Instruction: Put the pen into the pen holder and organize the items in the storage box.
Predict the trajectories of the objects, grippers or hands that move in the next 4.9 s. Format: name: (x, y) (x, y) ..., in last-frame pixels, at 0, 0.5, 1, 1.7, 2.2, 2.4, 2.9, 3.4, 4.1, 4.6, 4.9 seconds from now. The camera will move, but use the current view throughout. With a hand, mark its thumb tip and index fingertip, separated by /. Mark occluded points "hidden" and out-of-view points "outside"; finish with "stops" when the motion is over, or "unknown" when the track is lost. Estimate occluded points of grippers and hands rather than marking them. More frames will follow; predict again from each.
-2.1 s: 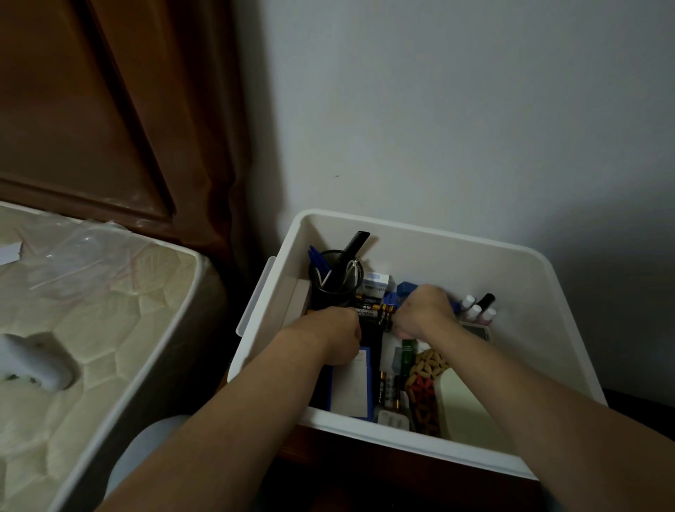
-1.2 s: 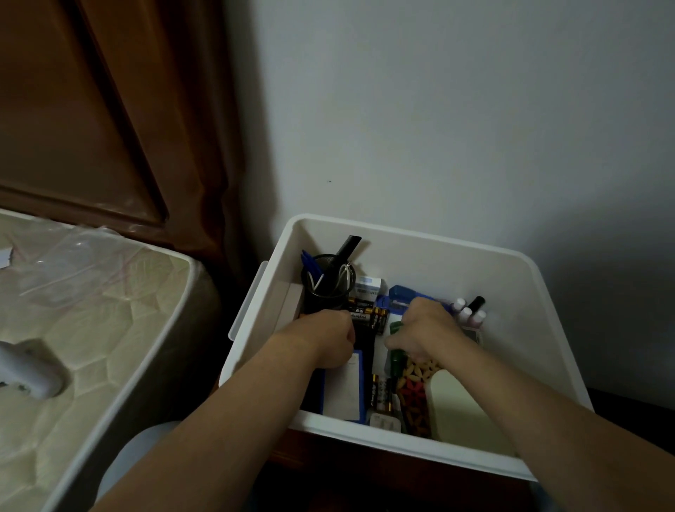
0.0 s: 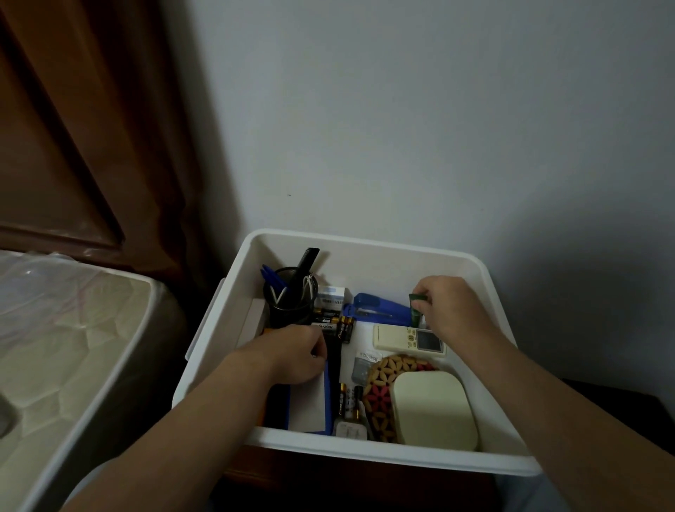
black and gold battery: (343, 400) (343, 400) (344, 390) (345, 377) (350, 354) (354, 340) (355, 330) stops
white battery: (350, 402) (350, 402) (350, 402) (350, 402) (350, 402) (350, 402) (350, 402) (357, 368) (364, 329) stops
black and gold battery: (358, 402) (358, 402) (358, 402) (358, 402) (358, 402) (358, 402) (358, 402) (358, 402) (358, 402) (362, 369) (364, 350)
right hand: (416, 299)/(416, 301) (426, 302)/(427, 285) (341, 401)/(340, 386) (338, 402)/(349, 365) (344, 367)/(357, 352) (355, 348)/(363, 342) (353, 346)/(360, 333) (350, 399)/(349, 369) (363, 341)/(364, 317) (356, 406)/(352, 367) (346, 402)/(346, 379)

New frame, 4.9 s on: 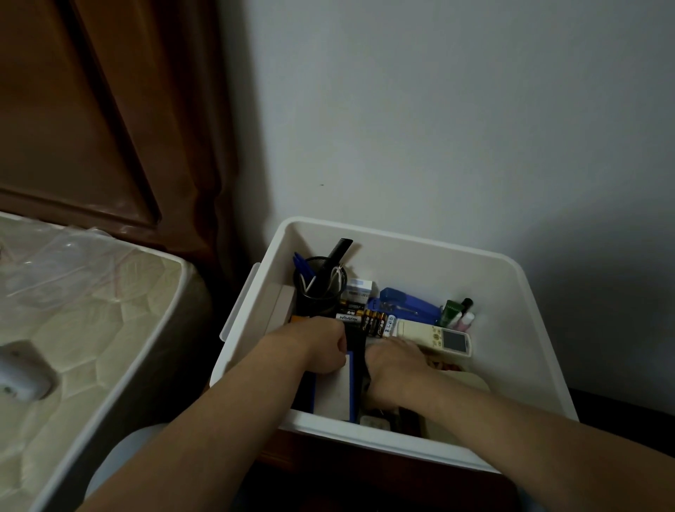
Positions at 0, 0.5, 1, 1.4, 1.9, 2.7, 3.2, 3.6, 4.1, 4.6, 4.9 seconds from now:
black and gold battery: (390, 342) (395, 313) (382, 339) (374, 340) (383, 345) (383, 345) (383, 345) (383, 345) (383, 345) (383, 345) (390, 345)
small gray sachet: (385, 363) (385, 363) (385, 363) (385, 363) (379, 364) (399, 328) (430, 281) (430, 280) (421, 284) hidden hidden
white and gray sachet: hidden hidden hidden hidden hidden hidden hidden (389, 350) (388, 291) (399, 279) (404, 286)
left hand: (342, 353)/(345, 350) (343, 353)/(346, 349) (342, 352)/(346, 348) (344, 353)/(349, 348) (345, 356)/(349, 349) (355, 368)/(369, 358) (386, 394)/(389, 391) (385, 339)/(377, 340) (381, 281)/(379, 281) (375, 333)/(369, 327) (385, 340)/(373, 329)
right hand: (368, 395)/(369, 372) (384, 325)/(388, 315) (391, 345)/(388, 339) (383, 341)/(395, 335) (382, 361)/(386, 341) (397, 317)/(415, 328) (420, 282)/(433, 287) (418, 282)/(409, 289) (393, 281)/(392, 286) (412, 265)/(414, 283) (417, 268)/(420, 286)

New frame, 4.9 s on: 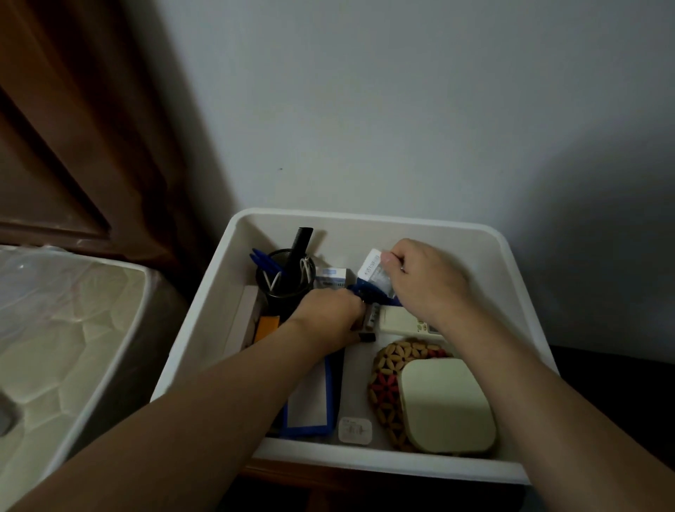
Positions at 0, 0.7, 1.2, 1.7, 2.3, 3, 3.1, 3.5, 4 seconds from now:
black and gold battery: (367, 337) hidden hidden hidden hidden (359, 338) (355, 340) (355, 340) (350, 332)
white and gray sachet: (377, 271) (366, 338) (384, 288) (377, 281) (383, 283) (376, 306) (373, 327) (356, 364) (353, 372)
left hand: (365, 331)/(352, 320) (344, 323)/(348, 321) (385, 338)/(382, 342) (376, 356)/(396, 347) (389, 356)/(394, 349) (336, 335)/(334, 345) (315, 334)/(318, 340) (336, 349)/(333, 327) (336, 347)/(336, 331)
right hand: (389, 251)/(394, 269) (376, 335)/(374, 335) (404, 288)/(403, 290) (393, 278)/(391, 279) (398, 280)/(397, 279) (397, 304)/(397, 308) (394, 330)/(396, 326) (371, 368)/(376, 363) (360, 350)/(353, 343)

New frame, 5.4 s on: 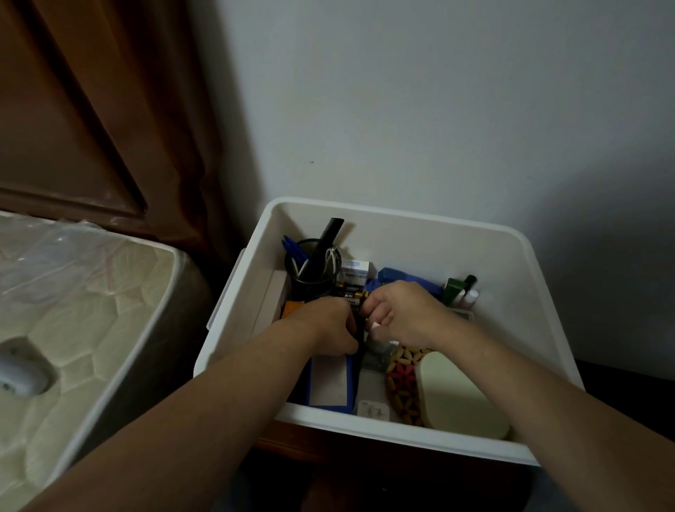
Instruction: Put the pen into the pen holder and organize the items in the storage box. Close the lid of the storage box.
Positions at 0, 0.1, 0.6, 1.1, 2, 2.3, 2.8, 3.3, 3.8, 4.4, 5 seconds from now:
white plastic storage box: (388, 331) (388, 331) (388, 331) (388, 331) (401, 349) (393, 360) (395, 374) outside stops
left hand: (355, 343)/(353, 337) (354, 343)/(353, 339) (354, 342)/(354, 340) (355, 342)/(354, 337) (276, 285)/(275, 259) (270, 302)/(225, 261) (262, 301)/(234, 273) outside outside unknown
right hand: (373, 337)/(360, 316) (372, 329)/(361, 316) (369, 347)/(360, 323) (364, 369)/(377, 343) (469, 294)/(495, 271) (452, 342)/(530, 278) (450, 327)/(516, 267) outside outside unknown

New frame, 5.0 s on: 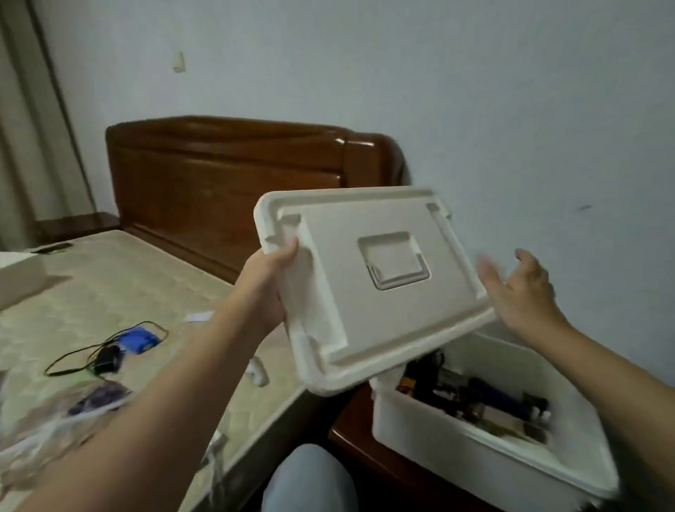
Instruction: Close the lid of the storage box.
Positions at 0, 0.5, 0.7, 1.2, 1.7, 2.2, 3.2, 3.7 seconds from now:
white box lid with gray handle: (378, 280) (509, 327) (504, 358) (490, 378) (492, 369) (490, 376) (491, 376) (493, 371)
left hand: (296, 239)/(307, 240) (413, 308)/(415, 312) (401, 347)/(404, 354) (391, 361)/(398, 364) (414, 330)/(404, 310) (439, 340)/(419, 322) (400, 341)/(388, 350) (416, 342)/(412, 333)
right hand: (482, 261)/(518, 255) (622, 363)/(623, 380) (612, 409)/(606, 420) (593, 433)/(587, 441) (568, 370)/(578, 352) (551, 378)/(557, 364) (591, 412)/(616, 439) (581, 394)/(596, 399)

